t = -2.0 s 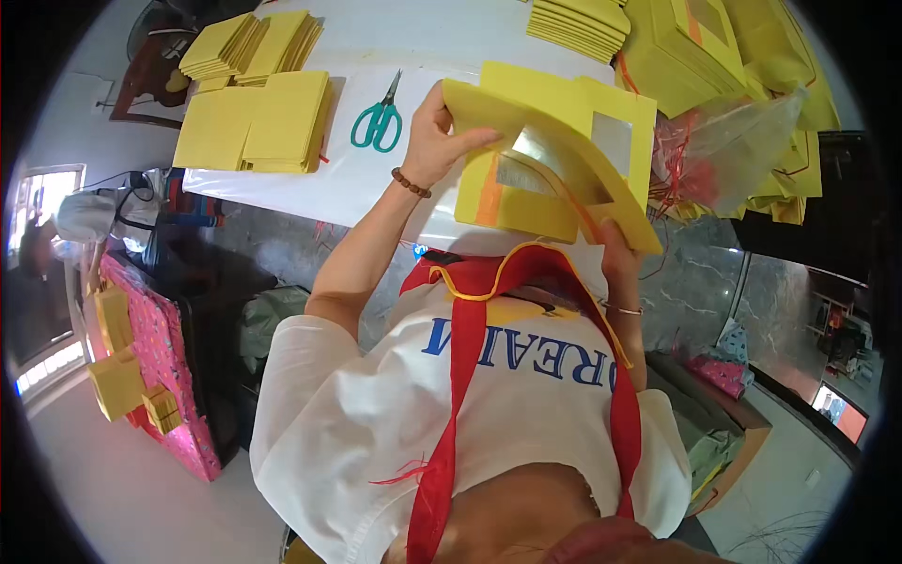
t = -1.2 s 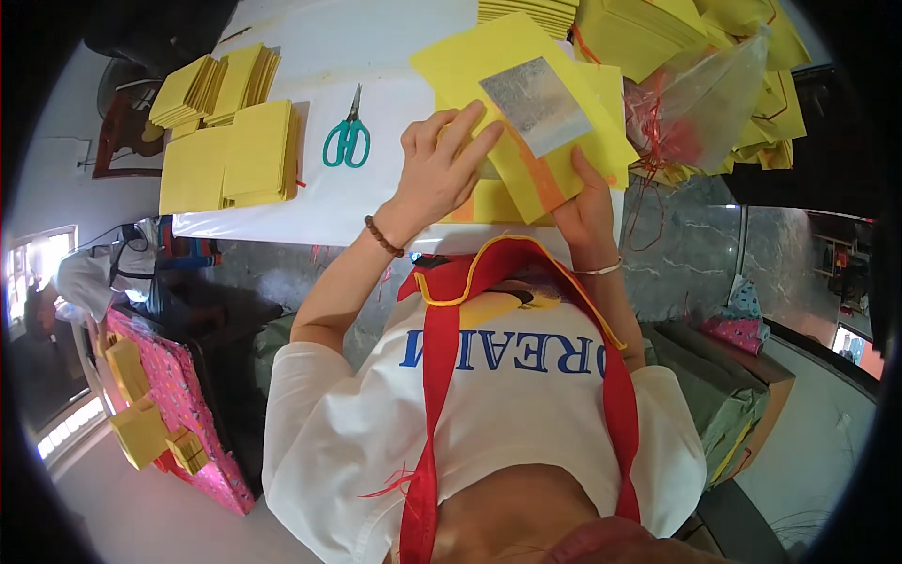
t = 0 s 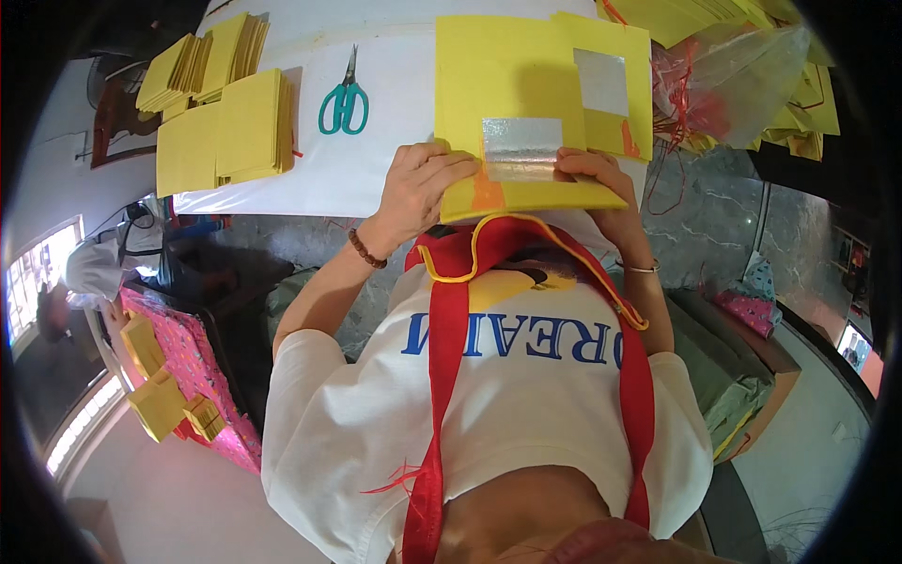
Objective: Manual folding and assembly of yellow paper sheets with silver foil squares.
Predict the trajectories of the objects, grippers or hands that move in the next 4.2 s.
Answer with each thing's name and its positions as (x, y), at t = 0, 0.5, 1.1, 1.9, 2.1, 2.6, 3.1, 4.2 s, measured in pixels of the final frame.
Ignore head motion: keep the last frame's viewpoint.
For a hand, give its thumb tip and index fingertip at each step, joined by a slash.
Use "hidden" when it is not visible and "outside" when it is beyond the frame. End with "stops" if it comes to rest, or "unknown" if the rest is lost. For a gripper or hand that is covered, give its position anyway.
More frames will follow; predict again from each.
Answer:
yellow foil-square paper bundle: (521, 158) (510, 110) (507, 116) (507, 119) (507, 121) (509, 123) (508, 123) outside
left hand: (454, 182)/(475, 165) (458, 126)/(451, 135) (459, 127)/(430, 78) (530, 136)/(528, 81) (531, 144)/(530, 86) (518, 150)/(536, 104) (519, 166)/(538, 123) (394, 3)/outside
right hand: (567, 188)/(563, 164) (571, 135)/(585, 96) (562, 129)/(564, 107) (560, 125)/(562, 106) (555, 136)/(563, 109) (524, 195)/(531, 145) (567, 147)/(576, 137) (558, 147)/(560, 129)

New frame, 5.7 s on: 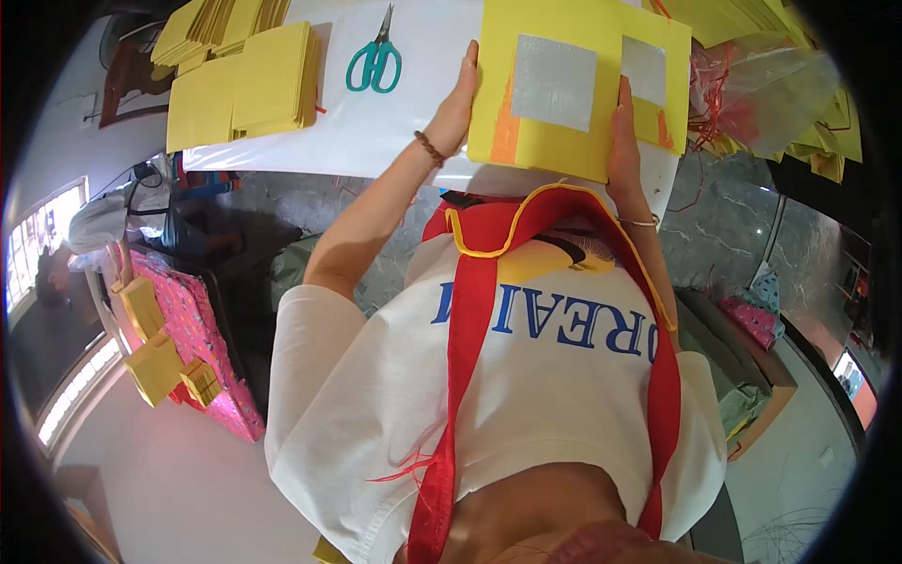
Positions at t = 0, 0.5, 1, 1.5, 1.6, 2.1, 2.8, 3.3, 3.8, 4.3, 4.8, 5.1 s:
left hand: (463, 56)/(474, 42) (485, 160)/(501, 130) (488, 149)/(499, 132) (487, 129)/(482, 121) (486, 128)/(482, 122) (482, 126)/(481, 124) (484, 129)/(483, 128) (485, 123)/(483, 125) (481, 130)/(508, 131) (489, 154)/(516, 132) (489, 151)/(516, 138) (492, 142)/(520, 132)
right hand: (626, 106)/(618, 80) (615, 126)/(593, 108) (616, 124)/(591, 115) (630, 121)/(591, 119) (635, 125)/(592, 118) (634, 127)/(593, 114) (632, 128)/(594, 111) (630, 132)/(595, 112) (590, 136)/(592, 116) stops

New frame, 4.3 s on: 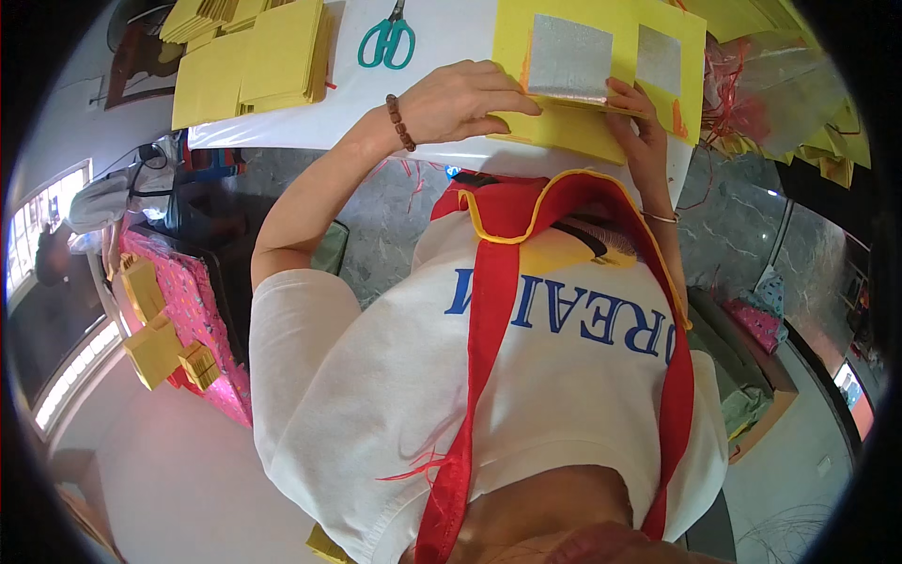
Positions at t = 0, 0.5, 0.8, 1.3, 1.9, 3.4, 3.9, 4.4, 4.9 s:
left hand: (503, 132)/(532, 111) (503, 130)/(532, 117) (507, 120)/(536, 111) (519, 121)/(541, 90) (512, 99)/(527, 63) (508, 55)/(485, 67) (507, 49)/(494, 59) (582, 95)/(592, 51) (572, 101)/(587, 54)
right hand: (608, 118)/(609, 101) (608, 118)/(609, 102) (612, 120)/(610, 99) (608, 116)/(612, 97) (613, 109)/(610, 89) (609, 100)/(621, 75) (606, 86)/(613, 67) (606, 85)/(612, 67) (569, 137)/(587, 92)

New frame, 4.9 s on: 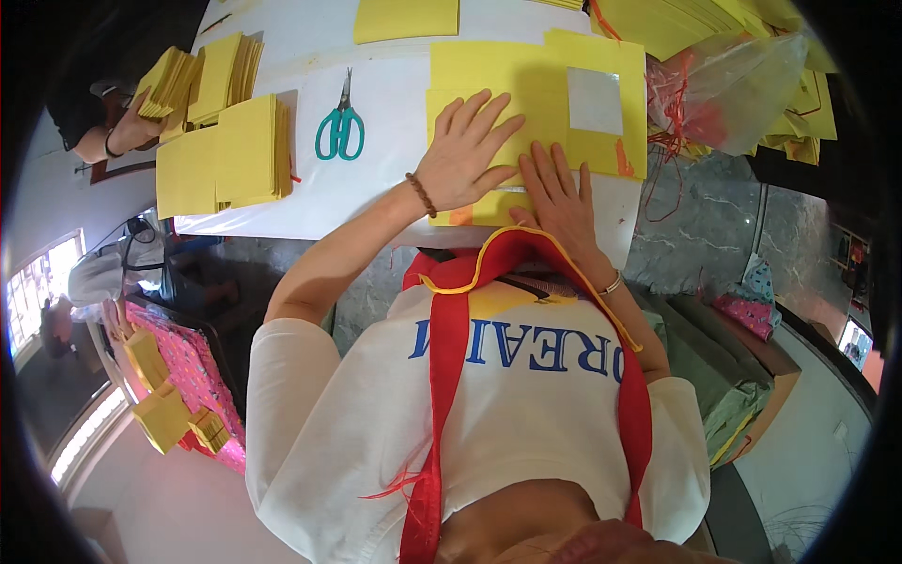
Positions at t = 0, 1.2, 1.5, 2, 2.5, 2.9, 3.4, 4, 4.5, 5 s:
yellow foil-square paper bundle: (496, 141) (409, 17) (412, 17) (413, 17) hidden hidden hidden hidden hidden hidden
left hand: (512, 172)/(520, 123) (405, 42)/(418, 15) (407, 42)/(421, 15) (421, 55)/(419, 14) (429, 102)/(438, 76) (451, 217)/(465, 181) (452, 208)/(457, 195) (448, 205)/(454, 198) (447, 199)/(446, 195) (441, 184)/(442, 187)
right hand: (514, 206)/(525, 159) (574, 184)/(570, 168) (571, 186)/(569, 171) (565, 190)/(564, 173) (560, 177)/(559, 158) (563, 171)/(558, 156) unknown

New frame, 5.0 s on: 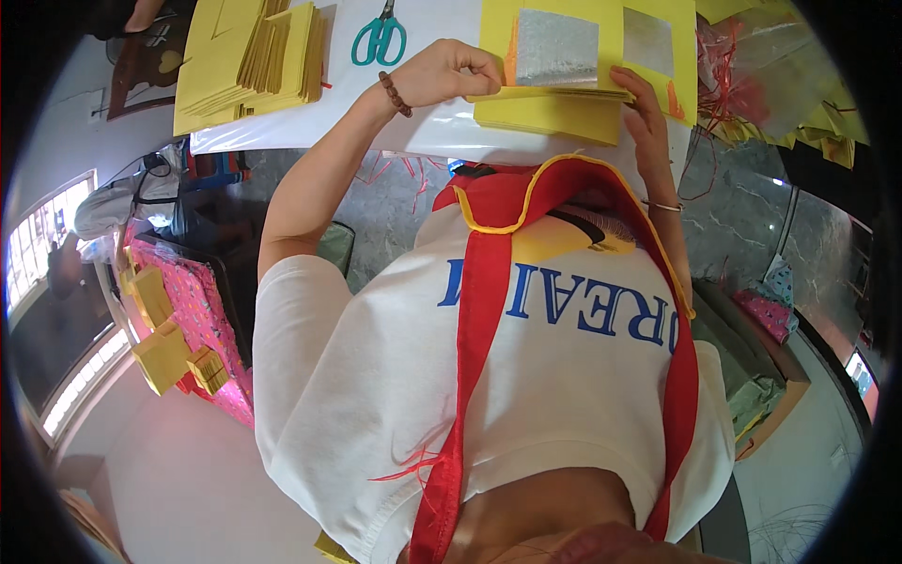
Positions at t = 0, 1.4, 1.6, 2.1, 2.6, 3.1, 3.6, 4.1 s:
yellow foil-square paper bundle: (552, 51) (553, 48) (553, 49) (554, 48) (556, 44) (558, 81) (555, 102) (558, 86)
left hand: (490, 86)/(489, 92) (495, 111)/(517, 104) (495, 114)/(515, 100) (496, 112)/(515, 101) (507, 105)/(515, 46) (483, 101)/(522, 78) (502, 131)/(525, 101) (511, 106)/(521, 86)
right hand: (628, 105)/(616, 77) (604, 100)/(607, 77) unknown

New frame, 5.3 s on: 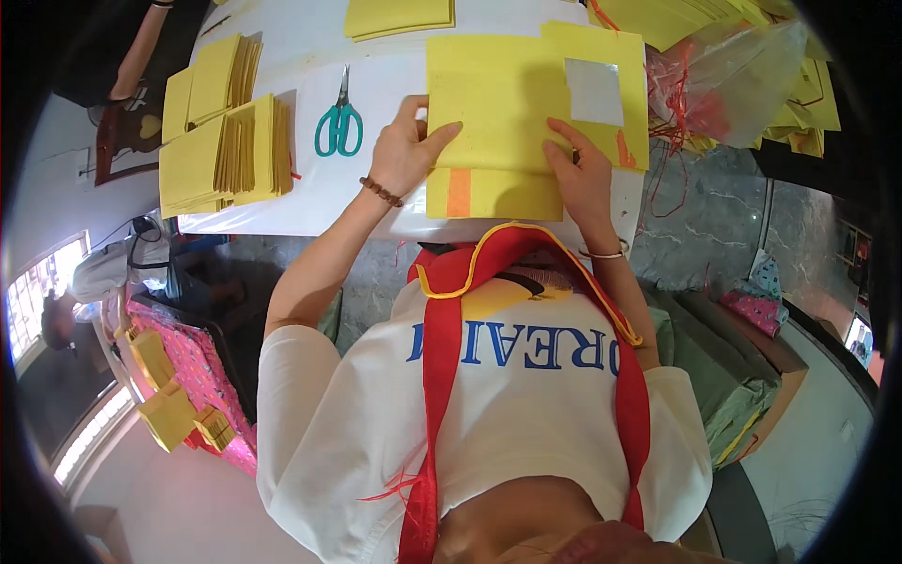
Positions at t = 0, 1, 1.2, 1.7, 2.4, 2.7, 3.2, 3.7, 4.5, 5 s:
yellow foil-square paper bundle: (498, 127) (500, 141) (499, 141) outside (407, 8) (405, 11) (400, 8) hidden hidden hidden
left hand: (456, 127)/(436, 110) (507, 176)/(519, 127) (504, 174)/(518, 136) (379, 32)/outside (403, 37)/(412, 9) (417, 34)/(413, 9) (407, 17)/(410, 3) (454, 210)/(467, 177) (446, 191)/(443, 186) (442, 184)/(442, 183)
right hand: (548, 147)/(552, 126) (505, 209)/(516, 161) (535, 184)/(537, 149) (603, 152)/(595, 134) (580, 155)/(574, 144) (574, 159)/(572, 145) (558, 170)/(559, 149) (555, 161)/(553, 145) (569, 149)/(557, 139) (575, 144)/(559, 138)

